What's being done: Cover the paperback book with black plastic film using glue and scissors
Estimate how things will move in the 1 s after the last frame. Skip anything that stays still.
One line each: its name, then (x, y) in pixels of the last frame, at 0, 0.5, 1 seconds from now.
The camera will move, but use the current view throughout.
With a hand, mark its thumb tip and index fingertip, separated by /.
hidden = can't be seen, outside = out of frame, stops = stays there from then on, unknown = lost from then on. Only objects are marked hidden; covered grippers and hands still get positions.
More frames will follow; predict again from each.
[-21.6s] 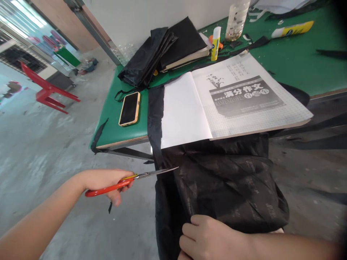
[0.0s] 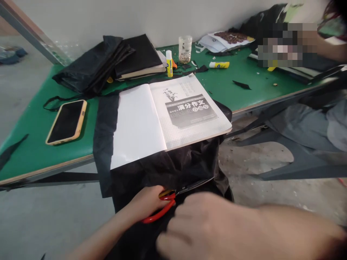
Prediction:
left hand: (171, 200)/(166, 200) (176, 206)/(170, 204) (174, 210)/(172, 207)
right hand: (183, 230)/(187, 228) (243, 171)/(242, 171) (224, 179)/(224, 183)

